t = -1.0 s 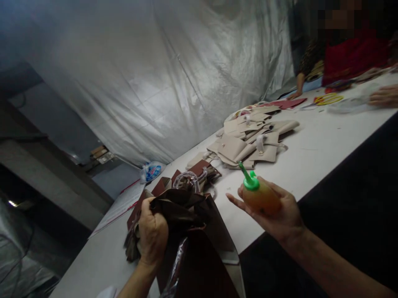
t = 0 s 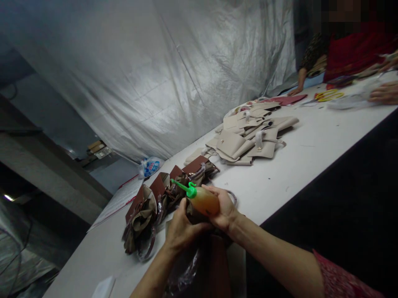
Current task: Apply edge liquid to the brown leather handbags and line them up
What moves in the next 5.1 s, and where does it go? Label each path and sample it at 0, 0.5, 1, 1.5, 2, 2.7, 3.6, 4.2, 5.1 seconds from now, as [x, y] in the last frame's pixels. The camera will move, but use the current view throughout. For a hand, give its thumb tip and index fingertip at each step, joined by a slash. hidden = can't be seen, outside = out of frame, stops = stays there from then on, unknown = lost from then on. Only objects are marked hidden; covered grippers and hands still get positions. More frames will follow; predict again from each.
brown leather handbag with olive lining: [202, 261] [191, 263] [201, 268] [199, 270] [191, 279] [206, 274] [212, 272] [208, 266] [208, 269]
squeeze bottle with green nozzle: [204, 201] [233, 229] [217, 229] [208, 230] [236, 205] [271, 216] [251, 213] [242, 206] [239, 205]
left hand: [210, 225]/[196, 201] [182, 212]/[181, 209] [186, 217]/[184, 222] [197, 224]/[194, 214] [184, 224]/[182, 221] [204, 215]/[198, 218] [212, 224]/[206, 220] [206, 218]/[203, 217] [208, 220]/[203, 218]
right hand: [201, 187]/[199, 190] [224, 209]/[217, 212] [207, 209]/[201, 215] [201, 210]/[186, 215] [226, 192]/[223, 196] [262, 199]/[265, 204] [245, 203]/[244, 204] [237, 198]/[236, 200] [232, 198]/[232, 201]

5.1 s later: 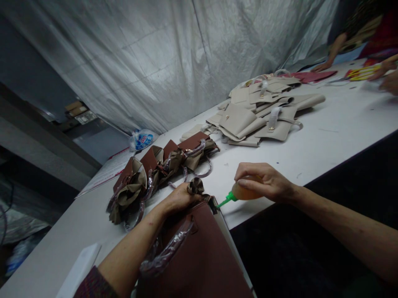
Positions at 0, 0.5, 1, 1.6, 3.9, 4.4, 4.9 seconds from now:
brown leather handbag with olive lining: [199, 251] [199, 254] [198, 256] [200, 257] [188, 241] [199, 232] [206, 237]
squeeze bottle with green nozzle: [246, 190] [253, 206] [257, 208] [259, 212] [276, 211] [276, 206] [276, 211]
left hand: [203, 200]/[198, 198] [205, 200]/[201, 197] [205, 200]/[200, 198] [205, 199]/[201, 197] [198, 211]/[199, 197] [208, 194]/[208, 196] [208, 199]/[222, 187]
right hand: [239, 180]/[238, 184] [246, 197]/[246, 202] [254, 204]/[252, 208] [257, 206]/[254, 211] [275, 211]/[267, 213] [272, 202]/[267, 205] [266, 200]/[264, 205]

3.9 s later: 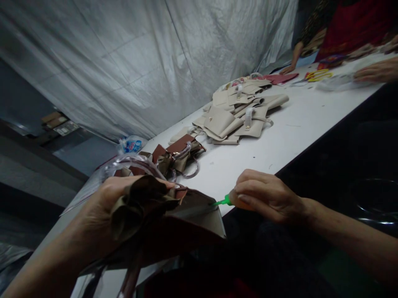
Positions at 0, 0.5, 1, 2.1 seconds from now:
brown leather handbag with olive lining: [168, 232] [182, 225] [187, 228] [190, 235]
squeeze bottle with green nozzle: [244, 199] [247, 195] [248, 199] [254, 206]
left hand: [175, 205]/[179, 195] [189, 192]/[189, 193] [189, 196]/[199, 184] [193, 205]/[206, 195]
right hand: [244, 198]/[238, 201] [244, 192]/[240, 195] [240, 191]/[239, 196] [246, 193]/[247, 200]

